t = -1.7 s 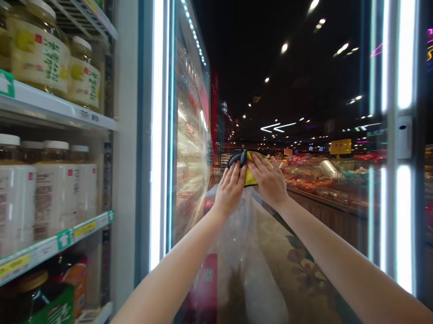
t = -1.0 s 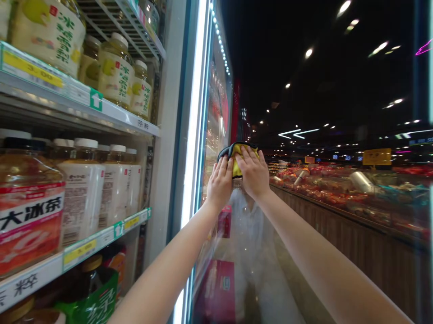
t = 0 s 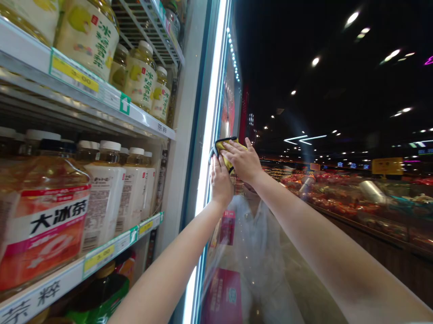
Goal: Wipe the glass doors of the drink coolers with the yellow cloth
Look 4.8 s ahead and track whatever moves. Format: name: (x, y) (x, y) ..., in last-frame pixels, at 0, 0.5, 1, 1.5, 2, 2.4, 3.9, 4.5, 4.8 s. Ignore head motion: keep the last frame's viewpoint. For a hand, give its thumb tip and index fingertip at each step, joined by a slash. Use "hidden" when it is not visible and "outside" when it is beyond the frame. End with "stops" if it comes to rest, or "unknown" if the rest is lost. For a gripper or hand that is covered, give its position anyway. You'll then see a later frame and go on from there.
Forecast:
yellow cloth with dark gray edging: (226, 156) (228, 149) (238, 147) (265, 154) (294, 163) (328, 169) (413, 160) outside outside
left hand: (228, 172)/(222, 155) (225, 165)/(225, 149) (236, 165)/(236, 146) (260, 170)/(265, 149) (284, 177)/(295, 159) (318, 178)/(333, 162) (404, 162)/(430, 152) outside outside
right hand: (228, 157)/(220, 152) (232, 151)/(224, 144) (245, 149)/(235, 142) (275, 156)/(262, 146) (305, 170)/(291, 156) (341, 178)/(328, 159) (427, 193)/(405, 163) outside outside

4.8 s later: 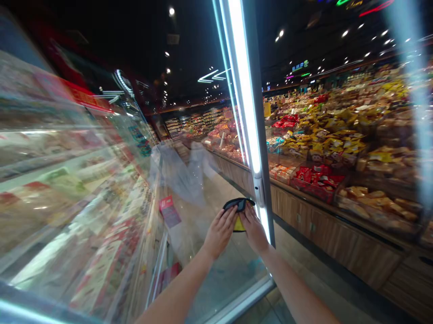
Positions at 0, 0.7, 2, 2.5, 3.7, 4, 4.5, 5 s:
yellow cloth with dark gray edging: (238, 214) (234, 199) (161, 243) (130, 252) outside (37, 317) outside outside
left hand: (231, 226)/(238, 213) (225, 214)/(232, 200) (149, 265)/(154, 241) (112, 281)/(118, 252) outside/(40, 318) outside/(27, 315) outside outside
right hand: (246, 222)/(235, 210) (238, 213)/(231, 195) (172, 249)/(158, 238) (140, 260)/(127, 249) outside outside/(20, 316) outside outside

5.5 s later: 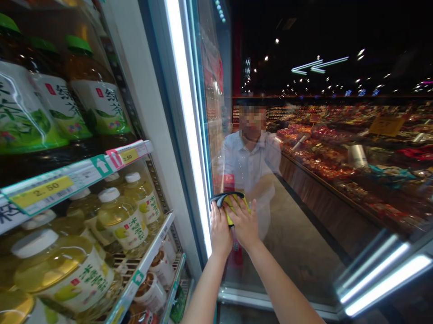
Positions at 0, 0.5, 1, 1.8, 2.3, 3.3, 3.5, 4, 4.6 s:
yellow cloth with dark gray edging: (229, 208) (244, 211) (269, 210) (319, 192) (347, 196) (395, 197) (398, 209) (403, 208) (411, 198)
left hand: (222, 224)/(222, 203) (236, 222)/(239, 204) (259, 218)/(268, 204) (309, 204)/(318, 188) (336, 207)/(346, 192) (385, 209)/(398, 193) (386, 218)/(401, 206) (392, 219)/(405, 207) (397, 208)/(416, 195)
right hand: (230, 214)/(223, 204) (247, 218)/(241, 207) (271, 217)/(268, 204) (327, 206)/(320, 188) (351, 210)/(347, 191) (390, 207)/(391, 191) (390, 216)/(395, 201) (401, 216)/(405, 201) (414, 207)/(408, 190)

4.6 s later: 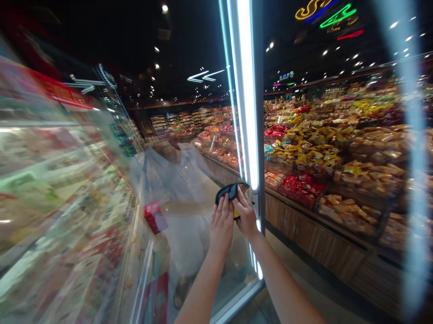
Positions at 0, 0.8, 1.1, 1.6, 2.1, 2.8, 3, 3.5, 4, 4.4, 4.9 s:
yellow cloth with dark gray edging: (232, 200) (205, 186) (204, 207) (180, 221) (142, 247) (53, 274) (13, 321) outside outside outside outside
left hand: (227, 214)/(232, 197) (199, 206)/(201, 184) (196, 227)/(200, 204) (175, 242)/(175, 218) (138, 270)/(135, 241) (42, 310)/(38, 271) outside outside outside outside outside
right hand: (237, 206)/(228, 194) (211, 197)/(201, 182) (212, 215)/(199, 204) (185, 228)/(172, 218) (151, 254)/(128, 243) (60, 288)/(29, 275) outside outside outside outside outside

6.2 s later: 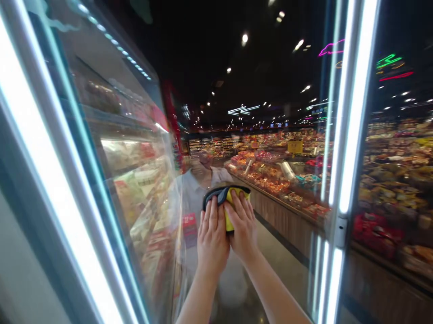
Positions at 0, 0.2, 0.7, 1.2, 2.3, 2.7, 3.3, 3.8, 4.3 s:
yellow cloth with dark gray edging: (226, 208) (222, 201) (258, 189) (266, 197) (297, 185) (313, 193) (320, 178) (321, 163) (316, 166)
left hand: (220, 226)/(222, 204) (222, 220)/(221, 200) (256, 205)/(261, 185) (262, 212)/(266, 192) (294, 199)/(299, 181) (310, 202)/(312, 189) (314, 190)/(319, 177) (317, 174)/(322, 160) (311, 177)/(318, 163)
right hand: (228, 216)/(222, 202) (227, 210)/(219, 198) (263, 200)/(254, 186) (271, 206)/(262, 192) (302, 196)/(295, 181) (316, 200)/(310, 186) (317, 187)/(321, 171) (321, 172)/(324, 155) (316, 177)/(318, 160)

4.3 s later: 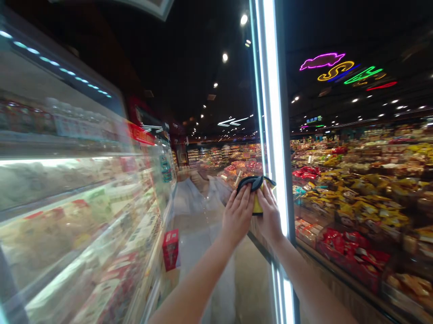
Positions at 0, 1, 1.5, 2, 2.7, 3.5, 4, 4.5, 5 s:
yellow cloth with dark gray edging: (255, 194) (206, 200) (171, 209) (138, 212) (137, 206) (51, 237) outside outside outside
left hand: (248, 208)/(255, 192) (195, 217)/(201, 197) (157, 228)/(157, 203) (141, 210)/(134, 181) (160, 217)/(149, 186) (89, 236)/(63, 214) (41, 238)/(9, 217) (32, 246)/outside (32, 270)/outside
right hand: (258, 206)/(255, 187) (218, 210)/(206, 187) (190, 215)/(166, 197) (160, 215)/(137, 199) (166, 220)/(147, 201) (161, 214)/(139, 202) (156, 217)/(139, 203) (124, 225)/(106, 210) (60, 248)/(20, 234)

